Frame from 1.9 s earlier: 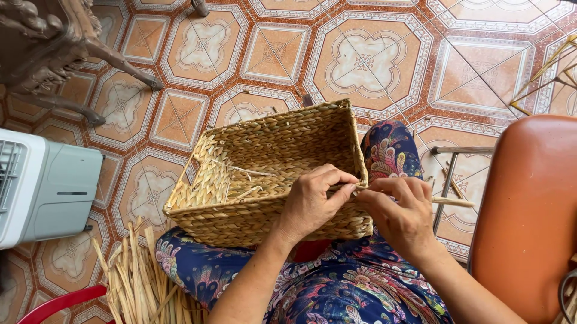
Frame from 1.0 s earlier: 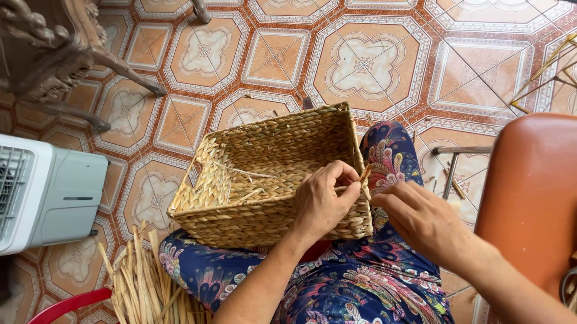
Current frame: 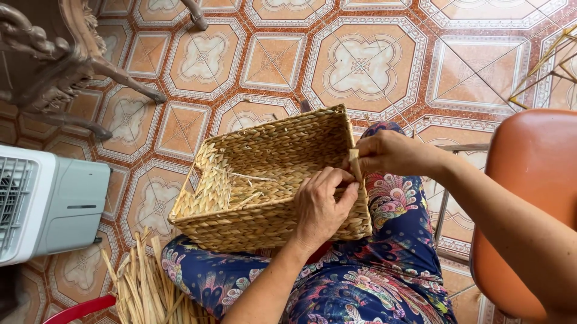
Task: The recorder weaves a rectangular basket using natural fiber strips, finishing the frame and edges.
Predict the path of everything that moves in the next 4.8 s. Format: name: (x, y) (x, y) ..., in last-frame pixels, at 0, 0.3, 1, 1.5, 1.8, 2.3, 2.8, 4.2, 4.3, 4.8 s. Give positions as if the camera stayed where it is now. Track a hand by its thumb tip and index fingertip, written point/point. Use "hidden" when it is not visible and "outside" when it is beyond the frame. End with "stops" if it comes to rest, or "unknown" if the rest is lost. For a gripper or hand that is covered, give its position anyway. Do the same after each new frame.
flat dried fiber strip: (355, 165) (359, 167) (359, 176) (357, 177) (356, 168) (380, 225) (364, 193) (408, 218) (414, 201) (410, 207)
left hand: (357, 184)/(348, 184) (358, 187)/(348, 187) (361, 199)/(345, 184) (368, 197)/(351, 188) (365, 187)/(355, 187) (361, 186)/(349, 185) (350, 195)/(352, 185) (362, 199)/(367, 191) (361, 197)/(365, 192) (358, 178)/(354, 178)
right hand: (352, 166)/(349, 166) (352, 175)/(350, 172) (356, 182)/(351, 173) (360, 188)/(356, 181) (380, 199)/(382, 188) (410, 258)/(413, 256) (379, 215)/(368, 216) (400, 218)/(387, 214) (410, 205)/(394, 198) (404, 212)/(388, 207)

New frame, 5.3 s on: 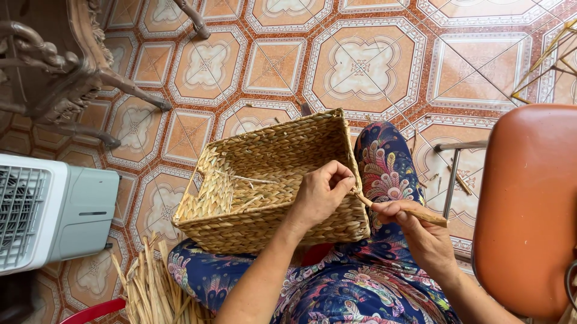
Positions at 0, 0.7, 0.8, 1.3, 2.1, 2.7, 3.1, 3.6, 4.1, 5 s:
rectangular woven basket: (274, 183) (275, 181) (275, 182) (274, 183) (281, 160) (235, 181) (225, 178) (214, 177) (214, 181) (212, 183)
flat dried fiber strip: (406, 212) (405, 217) (403, 223) (371, 167) (318, 182) (294, 223) (273, 248) (274, 261) (264, 263) (254, 265)
left hand: (352, 179)/(350, 179) (359, 199)/(359, 194) (358, 204)/(362, 197) (348, 182)/(344, 180) (284, 222)/(291, 231) (264, 246)/(281, 244) (254, 238)/(262, 246) (243, 235)/(260, 234) (235, 239)/(253, 248) (238, 240)/(255, 245)
right hand: (402, 214)/(387, 211) (398, 219)/(383, 216) (395, 223)/(380, 218) (371, 166)/(360, 167) (316, 186)/(308, 175) (297, 235)/(288, 228) (277, 251)/(275, 239) (283, 271)/(282, 257) (270, 249)/(264, 245) (267, 261)/(249, 247)

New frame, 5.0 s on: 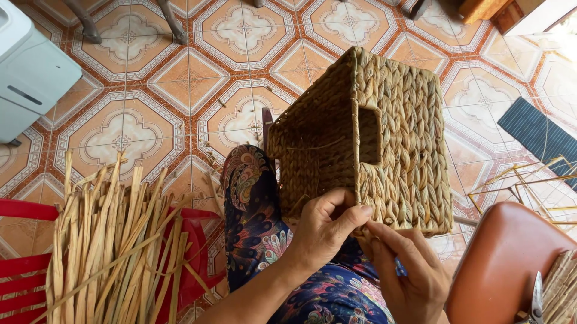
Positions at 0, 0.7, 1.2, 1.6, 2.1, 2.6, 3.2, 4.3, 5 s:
flat dried fiber strip: (364, 238) (365, 239) (368, 237) (363, 236) (363, 242) (365, 243) (361, 238) (382, 244) (344, 191)
left hand: (366, 208)/(366, 220) (365, 209)/(367, 218) (369, 214)/(370, 220) (345, 218)/(362, 221) (356, 225)/(362, 219) (361, 227)/(361, 220) (357, 222)/(357, 217) (356, 224)/(358, 217) (328, 179)/(333, 168)
right hand: (377, 239)/(379, 219) (383, 240)/(378, 219) (382, 233)/(391, 224) (377, 229)/(382, 218) (372, 237)/(382, 227) (377, 238)/(384, 225) (371, 229)/(371, 221) (390, 244)/(385, 223) (376, 239)/(381, 233)

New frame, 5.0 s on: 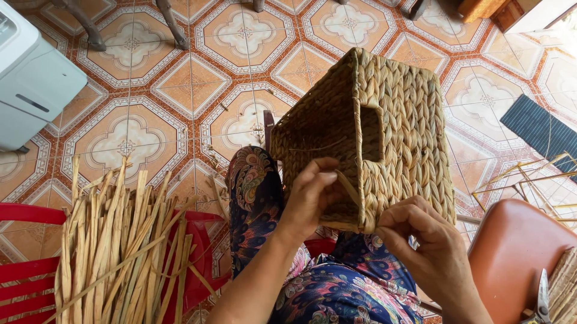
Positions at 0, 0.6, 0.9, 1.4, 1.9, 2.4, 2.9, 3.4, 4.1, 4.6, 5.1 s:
rectangular woven basket: (362, 146) (367, 142) (374, 148) (372, 150) (356, 174) (340, 189) (332, 190) (333, 191) (337, 188) (342, 182) (353, 174)
flat dried fiber strip: (349, 187) (348, 171) (338, 170) (335, 162) (449, 139) (416, 164) (404, 167) (406, 166) hidden hidden hidden
left hand: (332, 175)/(338, 164) (344, 158)/(353, 166) (314, 172)/(331, 164) (315, 222)/(319, 213) (388, 177)/(383, 168) (370, 181)/(358, 181) (386, 193)/(371, 189) (380, 188)/(372, 175) (314, 187)/(304, 170) (259, 145)/(257, 152) (249, 129)/(260, 144)
right hand: (381, 234)/(386, 227) (383, 225)/(386, 220) (387, 232)/(390, 216) (364, 222)/(366, 204) (474, 183)/(481, 168) (431, 195)/(449, 168) (398, 194)/(396, 186) (394, 196)/(393, 188) (332, 185)/(334, 176) (334, 180)/(341, 176) (292, 168)/(306, 164)

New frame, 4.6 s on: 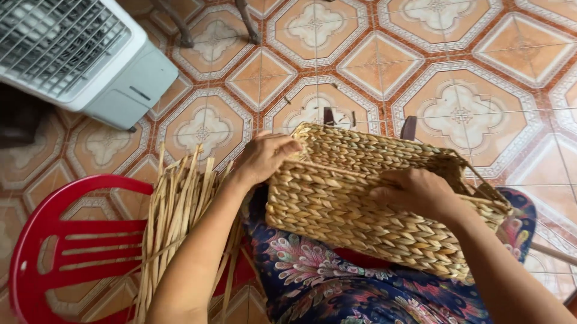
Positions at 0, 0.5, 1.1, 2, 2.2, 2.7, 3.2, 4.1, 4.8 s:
rectangular woven basket: (383, 198) (396, 191) (375, 228) (416, 229) (433, 237) (370, 207) (365, 205) (377, 208) (381, 172)
short thin fiber strip: hidden hidden hidden (436, 196) (424, 185) (406, 168) (404, 166) (395, 162) (400, 128)
left hand: (299, 151)/(298, 157) (284, 140)/(298, 152) (375, 199)/(334, 196) (318, 186)/(337, 187) (298, 164)/(321, 155) (360, 185)/(331, 175) (428, 225)/(402, 203) (338, 181)/(308, 180) (305, 190)/(298, 196)
right hand: (373, 196)/(383, 191) (325, 181)/(343, 177) (527, 246)/(461, 218) (326, 236)/(354, 220) (421, 230)/(438, 216) (524, 178)/(492, 192) (452, 228)/(454, 195) (421, 204)/(443, 191) (356, 218)/(372, 213)

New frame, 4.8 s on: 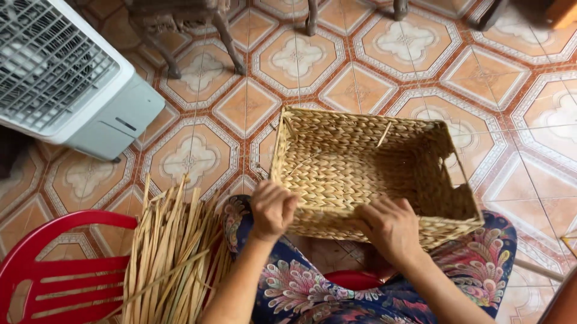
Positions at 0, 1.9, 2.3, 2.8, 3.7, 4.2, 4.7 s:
flat dried fiber strip: (290, 129) (290, 153) (290, 153) (290, 153) (290, 153) (293, 153) (303, 153)
metal scissors with yellow handles: hidden hidden (456, 163) (430, 137) (408, 158) (308, 155) (283, 155)
short thin fiber strip: (384, 134) (392, 144) (385, 139) (384, 138) (383, 211) hidden hidden
left hand: (297, 197)/(291, 204) (327, 188)/(326, 177) (384, 150)/(375, 143) (385, 150)/(386, 151) (372, 198)/(370, 192) (295, 166)/(306, 167) (309, 157)/(316, 151)
right hand: (348, 222)/(363, 217) outside (457, 187)/(457, 176) (426, 157)/(429, 152) (418, 184)/(419, 170) (326, 175)/(324, 179) (310, 161)/(306, 172)

